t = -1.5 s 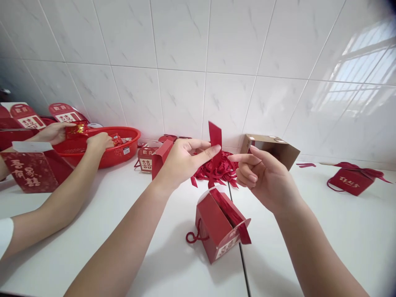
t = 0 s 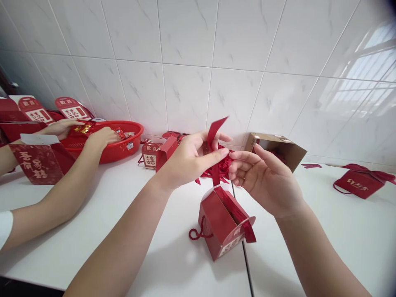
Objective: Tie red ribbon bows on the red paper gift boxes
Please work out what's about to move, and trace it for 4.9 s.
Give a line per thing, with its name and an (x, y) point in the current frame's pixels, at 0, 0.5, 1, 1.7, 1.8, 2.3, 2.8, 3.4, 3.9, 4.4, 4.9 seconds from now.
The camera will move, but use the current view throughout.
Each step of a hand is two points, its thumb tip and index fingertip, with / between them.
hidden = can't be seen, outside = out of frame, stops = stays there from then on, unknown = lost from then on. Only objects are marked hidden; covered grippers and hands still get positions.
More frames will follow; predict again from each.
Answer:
small red gift box with cord handle: (223, 224) (223, 224) (223, 224) (223, 224) (223, 224) (223, 224) (223, 246) (223, 250) (226, 253) (229, 255) (226, 260)
red satin ribbon: (215, 169) (218, 165) (218, 169) (218, 172) (217, 174) (228, 204) (216, 213) (213, 216) (224, 212) (225, 215) (219, 224)
left hand: (231, 149)/(233, 144) (223, 145)/(219, 115) (226, 146)/(221, 119) (222, 146)/(219, 118) (222, 145)/(218, 117) (202, 177)/(210, 167) (204, 230)/(205, 202) (203, 232)/(203, 215) (202, 222)/(197, 225) (213, 219)/(215, 210) (220, 230)/(227, 219)
right hand: (255, 145)/(235, 156) (257, 143)/(244, 159) (257, 143)/(247, 160) (241, 151)/(235, 167) (237, 153)/(232, 170) (252, 244)/(250, 224) (242, 239)/(243, 197) (228, 234)/(222, 224) (261, 221)/(257, 239) (251, 218)/(240, 211) (233, 235)/(226, 223)

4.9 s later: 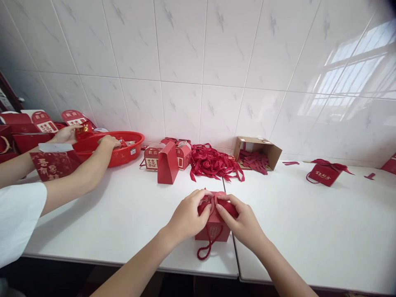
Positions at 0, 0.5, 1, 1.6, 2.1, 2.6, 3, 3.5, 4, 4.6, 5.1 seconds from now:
small red gift box with cord handle: (213, 219) (207, 214) stops
red satin ribbon: (210, 205) (215, 205) (216, 205) (208, 205) (207, 208) (213, 205) (210, 202) (208, 201) (209, 201) (211, 197) (213, 196)
left hand: (210, 205)/(215, 199) (201, 202)/(191, 193) (197, 199)/(193, 196) (201, 200)/(197, 199) (185, 208)/(183, 196) (192, 191)/(185, 204) (196, 194)/(186, 207) (182, 203)/(170, 215) (181, 204)/(170, 214) (177, 209)/(173, 219) (184, 207)/(187, 197)
right hand: (218, 205)/(214, 201) (240, 210)/(242, 215) (237, 213)/(234, 211) (230, 221)/(220, 195) (240, 220)/(230, 193) (245, 216)/(232, 212) (239, 217)/(227, 208) (237, 219)/(232, 213) (249, 219)/(245, 220) (263, 218)/(264, 230) (245, 205)/(235, 206)

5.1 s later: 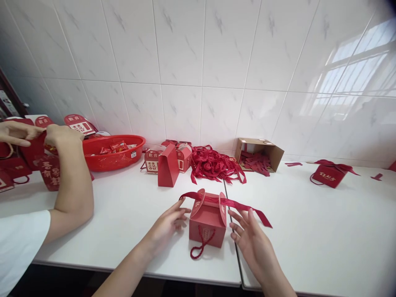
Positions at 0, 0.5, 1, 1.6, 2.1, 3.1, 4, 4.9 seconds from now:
small red gift box with cord handle: (208, 220) (208, 220) (206, 225) (210, 239) (215, 240) (220, 241) (219, 237) (218, 227)
red satin ribbon: (213, 200) (212, 201) (194, 181) (201, 177) (198, 176) (200, 180) (215, 177) (215, 210)
left hand: (184, 211)/(187, 200) (169, 198)/(172, 197) (189, 153)/(192, 153) (208, 150)/(210, 149) (201, 144)/(202, 141) (219, 147)/(223, 166) (214, 171)/(220, 188) (202, 216)/(198, 205)
right hand: (247, 209)/(237, 210) (248, 212)/(248, 212) (260, 160)/(257, 159) (252, 135)/(251, 133) (251, 148)/(245, 151) (239, 150)/(236, 157) (237, 180)/(223, 177) (241, 203)/(231, 200)

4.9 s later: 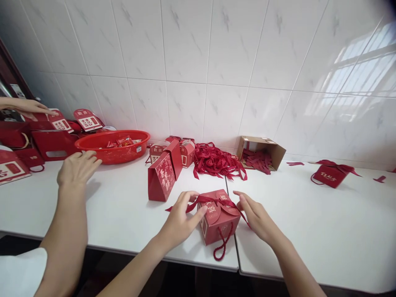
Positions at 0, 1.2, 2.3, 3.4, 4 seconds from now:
small red gift box with cord handle: (218, 217) (219, 224) (213, 229) (208, 223) (206, 220)
red satin ribbon: (217, 202) (217, 211) (216, 210) (208, 212) (206, 207)
left hand: (204, 207)/(201, 197) (201, 208)/(195, 219) (211, 212)/(223, 219) (200, 205)/(191, 213) (199, 207)/(197, 203)
right hand: (241, 197)/(231, 194) (246, 217)/(247, 232) (222, 219)/(223, 222) (231, 214)/(233, 212) (208, 248)/(210, 201)

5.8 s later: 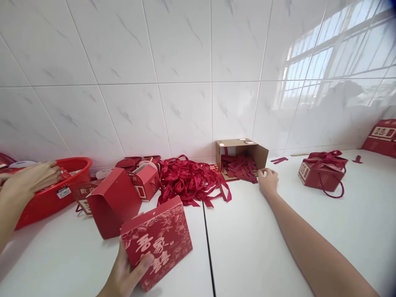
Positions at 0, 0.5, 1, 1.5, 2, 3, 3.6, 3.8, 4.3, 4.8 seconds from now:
red floral-print gift box: (158, 242) (161, 241) (149, 233) stops
brown cardboard box: (241, 158) (241, 161) (262, 178) (270, 173) (274, 171) (276, 174) (272, 174) (272, 174) (281, 179) (264, 177)
bunch of dark red handle straps: (239, 167) (239, 167) (239, 167) (263, 189) (259, 187) (267, 176) (261, 186) (260, 188) (249, 165) (220, 149)
left hand: (150, 245)/(143, 220) (152, 246)/(143, 221) (226, 288)/(249, 276) (263, 204)/(257, 169) (266, 200)/(256, 175) (263, 188)/(261, 173) (251, 178)/(254, 173) (251, 185)/(255, 178) (243, 179)/(243, 166) (219, 172)/(218, 160)
right hand: (258, 171)/(262, 169) (258, 176)/(261, 173) (282, 198)/(284, 195) (304, 197)/(298, 199) (309, 196)/(300, 197) (317, 198)/(303, 196) (316, 197)/(303, 196) (316, 197)/(302, 196) (321, 199)/(319, 192) (292, 187)/(304, 186)

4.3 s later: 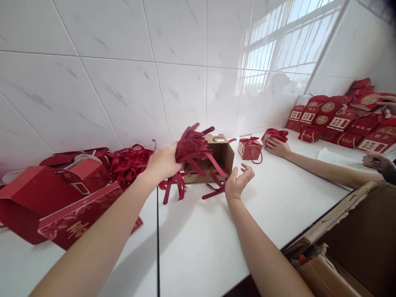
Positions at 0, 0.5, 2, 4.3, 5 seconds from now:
brown cardboard box: (210, 158) (207, 159) (211, 150) (207, 150) (188, 146)
bunch of dark red handle straps: (193, 150) (164, 138) (163, 123) (154, 111) (207, 159)
left hand: (180, 163)/(182, 152) (154, 159)/(154, 149) (146, 158)/(145, 141) (139, 155)/(139, 140) (172, 170)/(180, 162)
right hand: (236, 169)/(238, 164) (223, 164)/(232, 162) (223, 165)/(225, 163) (223, 161)/(225, 162) (215, 164)/(218, 172)

